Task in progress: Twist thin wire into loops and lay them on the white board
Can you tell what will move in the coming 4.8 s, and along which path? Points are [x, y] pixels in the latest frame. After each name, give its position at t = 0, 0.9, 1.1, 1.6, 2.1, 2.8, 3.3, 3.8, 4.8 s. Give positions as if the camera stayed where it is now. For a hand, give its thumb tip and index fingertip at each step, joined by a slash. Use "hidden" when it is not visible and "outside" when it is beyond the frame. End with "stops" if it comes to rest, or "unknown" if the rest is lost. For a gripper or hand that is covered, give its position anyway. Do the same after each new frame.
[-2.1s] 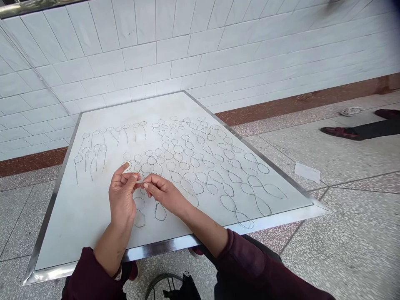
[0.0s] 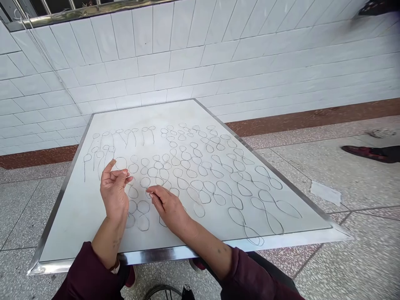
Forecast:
thin wire twisted into loops with a stem: [129, 173] [128, 173] [128, 172] [127, 171] [116, 162] [117, 153] stops
left hand: [126, 170]/[115, 160] [126, 170]/[117, 161] [127, 170]/[119, 161] [126, 169]/[117, 162] [114, 158]/[108, 153] [117, 146]/[114, 144] [116, 146]/[113, 142] [126, 169]/[123, 160] [122, 169]/[120, 155]
right hand: [153, 194]/[147, 194] [152, 200]/[149, 206] [154, 202]/[148, 207] [155, 198]/[148, 200] [148, 203]/[145, 206] [151, 204]/[147, 208] [151, 206]/[147, 210] [157, 223]/[151, 224] [236, 269]/[224, 267]

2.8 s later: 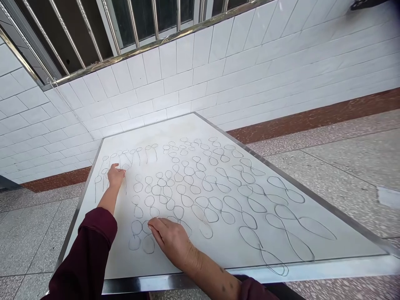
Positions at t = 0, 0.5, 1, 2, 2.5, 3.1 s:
thin figure-eight wire loop: hidden hidden hidden [127, 192] [169, 278] [154, 289]
left hand: [123, 167]/[121, 166] [122, 167]/[120, 164] [131, 189]/[128, 180] [125, 190]/[123, 177] [166, 284]/[159, 236] [146, 295]/[140, 257]
right hand: [154, 225]/[151, 229] [154, 227]/[151, 231] [158, 245]/[153, 246] outside outside/[204, 279] [166, 294]/[164, 289]

